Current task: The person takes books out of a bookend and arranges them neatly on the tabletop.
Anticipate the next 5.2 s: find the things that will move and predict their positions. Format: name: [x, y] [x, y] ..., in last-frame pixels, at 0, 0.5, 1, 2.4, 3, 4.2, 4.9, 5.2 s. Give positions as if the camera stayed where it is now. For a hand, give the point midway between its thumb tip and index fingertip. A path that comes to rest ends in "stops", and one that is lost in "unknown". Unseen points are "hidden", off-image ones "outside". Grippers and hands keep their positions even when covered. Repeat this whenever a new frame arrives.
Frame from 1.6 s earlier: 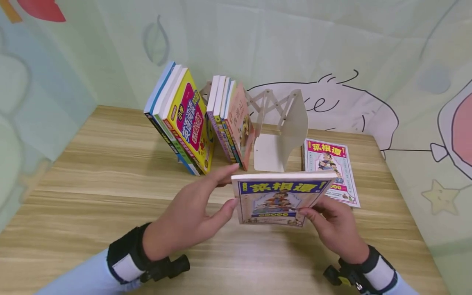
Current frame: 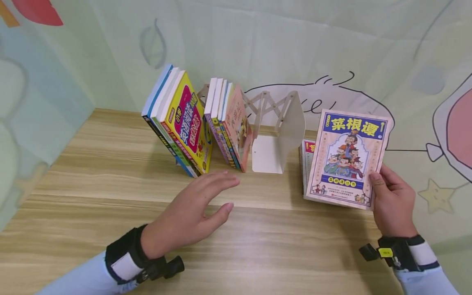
beige book with dark blue title banner: [347, 160] [332, 170] stops
left hand: [228, 192] [228, 193] [228, 194] [228, 188] [228, 184] [222, 120] stops
right hand: [362, 165] [348, 169] [343, 169] [275, 198] [271, 204] unknown

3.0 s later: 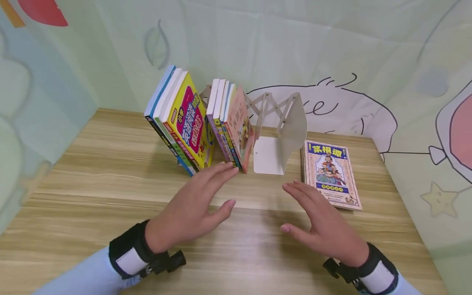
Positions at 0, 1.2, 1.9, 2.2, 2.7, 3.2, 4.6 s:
pink Journey to the West book: [240, 128] [240, 128] [240, 128] [244, 128] [244, 127] [249, 127] [257, 127]
left hand: [229, 184] [224, 121] [225, 121] [225, 121] [227, 122] [232, 123] [245, 136]

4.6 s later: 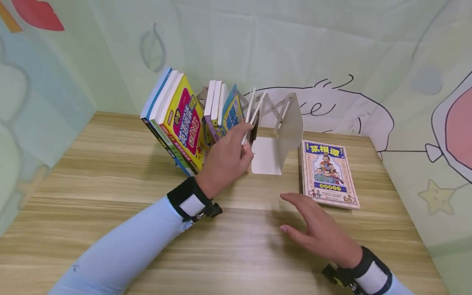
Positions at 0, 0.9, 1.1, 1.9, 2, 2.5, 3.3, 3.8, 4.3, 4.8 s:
pink Journey to the West book: [253, 127] [245, 135] [242, 140] [237, 179] [239, 187] [250, 206] [257, 209] [297, 181] [340, 153] [334, 165]
left hand: [241, 136] [229, 140] [225, 147] [204, 187] [205, 191] [213, 206] [218, 207] [220, 208] stops
right hand: [271, 210] [271, 208] [272, 207] [272, 204] [272, 203] [268, 204] [281, 212] [314, 186] [352, 165] [352, 171]

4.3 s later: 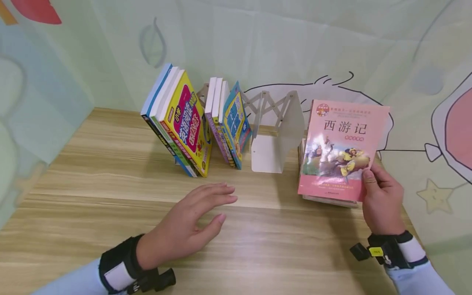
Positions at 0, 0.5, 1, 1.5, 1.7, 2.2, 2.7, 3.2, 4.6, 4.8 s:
pink Journey to the West book: [341, 152] [335, 164] [330, 171] stops
left hand: [222, 207] [222, 208] [223, 209] [223, 207] [223, 207] [224, 204] [224, 203] [222, 193] [226, 111] [227, 111]
right hand: [352, 164] [352, 170] [347, 174] [349, 172] [347, 171] [300, 180] [270, 203] [266, 207] stops

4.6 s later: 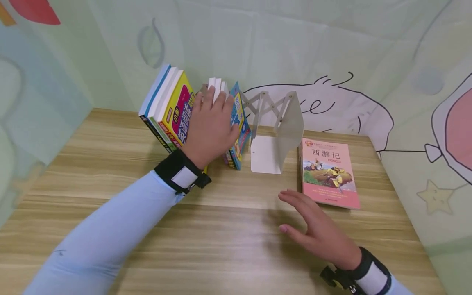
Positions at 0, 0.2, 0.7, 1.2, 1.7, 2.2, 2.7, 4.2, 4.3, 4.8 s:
blue book with yellow cartoon panel: [239, 125] [240, 125] [240, 126] [242, 126] [243, 126] [239, 127] [243, 127] [236, 134] [236, 138] [244, 163]
left hand: [225, 111] [226, 112] [229, 114] [235, 118] [237, 120] [233, 124] [237, 134] [219, 140] [218, 144] [216, 167]

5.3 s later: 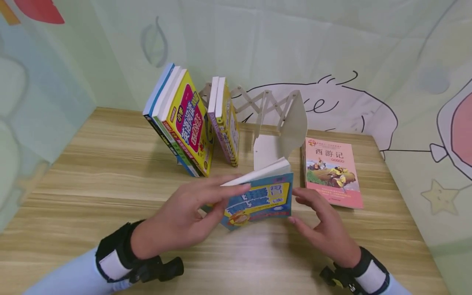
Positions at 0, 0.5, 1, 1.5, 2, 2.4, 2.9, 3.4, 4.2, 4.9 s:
blue book with yellow cartoon panel: [257, 198] [259, 218] [260, 212] [269, 202] [293, 186] [320, 170] [348, 156] [339, 165] [335, 171] [334, 171]
left hand: [230, 196] [238, 212] [231, 189] [220, 176] [220, 180] [221, 182] [222, 186] [225, 191] [225, 193] unknown
right hand: [281, 203] [273, 219] [276, 216] [286, 204] [304, 192] [328, 178] [356, 165] [355, 168] [348, 171] [347, 171]

